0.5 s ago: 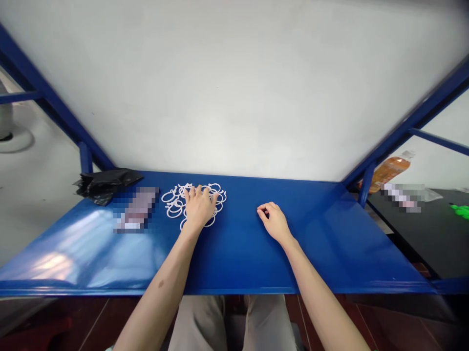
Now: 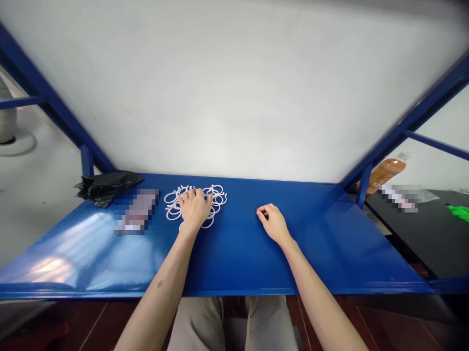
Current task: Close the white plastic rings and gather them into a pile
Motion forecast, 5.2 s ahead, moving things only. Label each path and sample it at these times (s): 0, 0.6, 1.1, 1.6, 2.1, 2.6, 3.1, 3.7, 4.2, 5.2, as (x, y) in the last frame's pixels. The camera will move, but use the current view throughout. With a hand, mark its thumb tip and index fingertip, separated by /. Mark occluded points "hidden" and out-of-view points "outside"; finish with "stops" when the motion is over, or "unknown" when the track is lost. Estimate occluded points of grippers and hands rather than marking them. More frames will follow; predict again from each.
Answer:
left hand: (211, 195)/(201, 193) (225, 205)/(224, 199) (230, 203)/(228, 195) (223, 197)/(222, 200) (221, 191)/(221, 195) (221, 192)/(222, 192) (223, 189)/(225, 190) (245, 203)/(247, 208) (245, 203)/(241, 206) (249, 210)/(247, 214)

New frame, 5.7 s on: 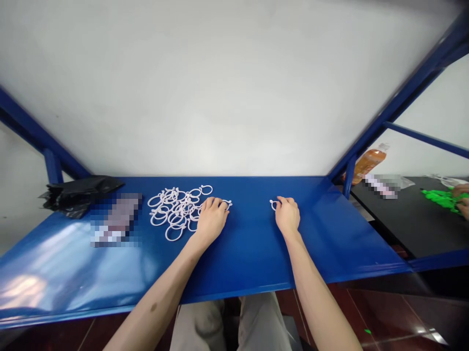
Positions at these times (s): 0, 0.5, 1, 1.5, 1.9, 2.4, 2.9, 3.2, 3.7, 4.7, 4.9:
white plastic ring: (224, 205) (235, 208) (237, 211) (239, 216) (264, 202) (277, 202) stops
white plastic ring: hidden hidden hidden hidden (214, 210) (216, 212) (236, 213) (237, 217) (263, 201) (272, 199) (272, 199)
left hand: (227, 210)/(229, 209) (237, 213)/(237, 215) (238, 216)/(236, 208) (239, 209)/(238, 211) (215, 203)/(222, 200) (214, 205)/(218, 204) (238, 208)/(236, 205) (239, 213)/(234, 212) (214, 205)/(214, 198) (231, 210)/(235, 206) (234, 212)/(239, 205)
right hand: (278, 198)/(274, 197) (242, 211)/(240, 217) (241, 211)/(241, 214) (242, 211)/(239, 213) (267, 198)/(262, 196) (283, 199)/(282, 195) (239, 212)/(238, 208) (241, 215)/(237, 217) (267, 198)/(263, 194) (237, 216)/(235, 210) (242, 211)/(238, 210)

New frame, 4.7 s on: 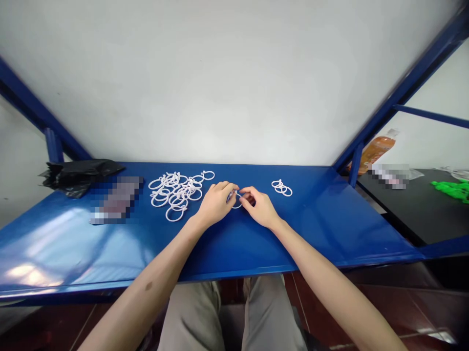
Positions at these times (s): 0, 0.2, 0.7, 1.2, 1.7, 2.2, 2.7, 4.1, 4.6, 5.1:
white plastic ring: (236, 201) (240, 198) (248, 199) (247, 199) (246, 200) (246, 196) (242, 199) (277, 184) stops
white plastic ring: (229, 197) (233, 196) (239, 197) (234, 199) (230, 200) hidden hidden (240, 199) stops
right hand: (241, 199)/(238, 194) (246, 195)/(242, 193) (249, 193)/(245, 193) (248, 194)/(245, 194) (248, 194)/(245, 194) (249, 190)/(245, 190) (245, 196)/(240, 196) stops

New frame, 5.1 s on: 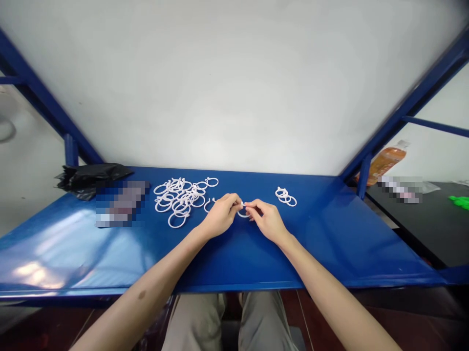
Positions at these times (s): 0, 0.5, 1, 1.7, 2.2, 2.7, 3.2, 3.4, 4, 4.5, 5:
white plastic ring: (244, 210) (290, 196) (288, 196) (282, 195) (282, 195) hidden hidden hidden hidden hidden hidden
white plastic ring: hidden (229, 203) (231, 210) (242, 204) (244, 207) (291, 196) (289, 193) (287, 195) hidden hidden hidden
white plastic ring: (210, 206) (210, 206) (210, 206) (210, 206) (210, 206) (223, 207) (230, 208) (239, 209) (242, 208) (245, 208) (290, 189)
white plastic ring: (213, 182) (213, 182) (213, 182) (213, 182) (213, 182) (213, 182) (213, 182) (213, 182) (213, 182) (213, 182) (227, 199)
left hand: (239, 204)/(241, 207) (226, 199)/(228, 199) (232, 204)/(235, 206) (237, 201)/(242, 195) (240, 204)/(243, 199) (219, 200)/(225, 198) (226, 201)/(226, 201) (236, 203)/(237, 201) (244, 203)/(238, 203) (238, 198)/(238, 194) (233, 203)/(234, 198)
right hand: (246, 207)/(242, 208) (295, 190)/(293, 190) (295, 189)/(293, 189) (248, 203)/(245, 201) (249, 204)/(244, 203) (296, 194)/(294, 192) (295, 188)/(291, 186) (258, 198)/(255, 195) (246, 206)/(243, 208) (247, 204)/(243, 205) (296, 188)/(294, 184)

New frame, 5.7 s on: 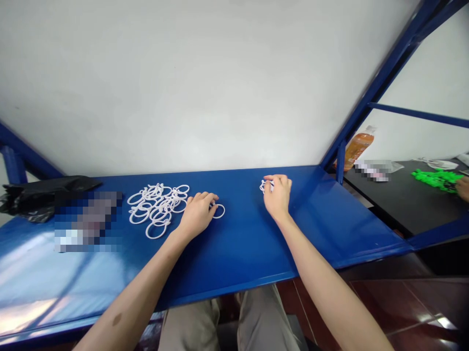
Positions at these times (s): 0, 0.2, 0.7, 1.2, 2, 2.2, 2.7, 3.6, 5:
white plastic ring: (218, 211) (225, 211) (227, 206) (235, 201) (273, 181) (272, 183) (270, 186) hidden hidden
white plastic ring: hidden hidden hidden hidden (195, 192) (197, 187) (228, 197) (250, 189) (265, 185)
left hand: (216, 204)/(219, 200) (223, 204)/(227, 198) (226, 199)/(225, 201) (224, 199)/(223, 196) (199, 197)/(199, 197) (200, 192)/(200, 193) (227, 204)/(228, 201) (207, 196)/(202, 195) (224, 202)/(228, 200)
right hand: (269, 181)/(264, 179) (228, 206)/(226, 201) (231, 202)/(228, 203) (238, 195)/(234, 195) (270, 178)/(267, 178) (262, 178)/(259, 178) (235, 199)/(234, 193) (255, 184)/(253, 183) (233, 201)/(232, 203)

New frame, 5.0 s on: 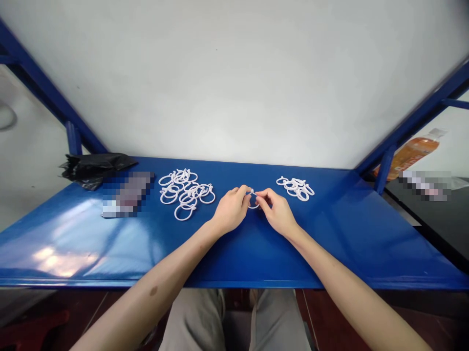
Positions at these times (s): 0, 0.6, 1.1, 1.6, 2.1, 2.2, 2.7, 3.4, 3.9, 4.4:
white plastic ring: (253, 200) (273, 187) (306, 188) hidden hidden hidden hidden hidden hidden hidden
white plastic ring: hidden hidden hidden hidden (237, 199) (243, 204) (237, 207) (257, 198) (254, 201) (258, 203)
left hand: (247, 196)/(251, 195) (230, 188)/(232, 183) (238, 197)/(242, 195) (240, 201)/(247, 197) (243, 197)/(248, 195) (240, 190)/(245, 189) (237, 202)/(243, 205) (254, 199)/(251, 203) (250, 197)/(246, 205) (253, 200)/(250, 206)
right hand: (258, 197)/(255, 199) (277, 183)/(275, 184) (305, 182)/(304, 179) (278, 184)/(274, 181) (273, 188)/(269, 188) (273, 188)/(269, 190) (251, 205)/(249, 197) (261, 193)/(259, 192) (256, 198)/(254, 199) (258, 196)/(254, 197)

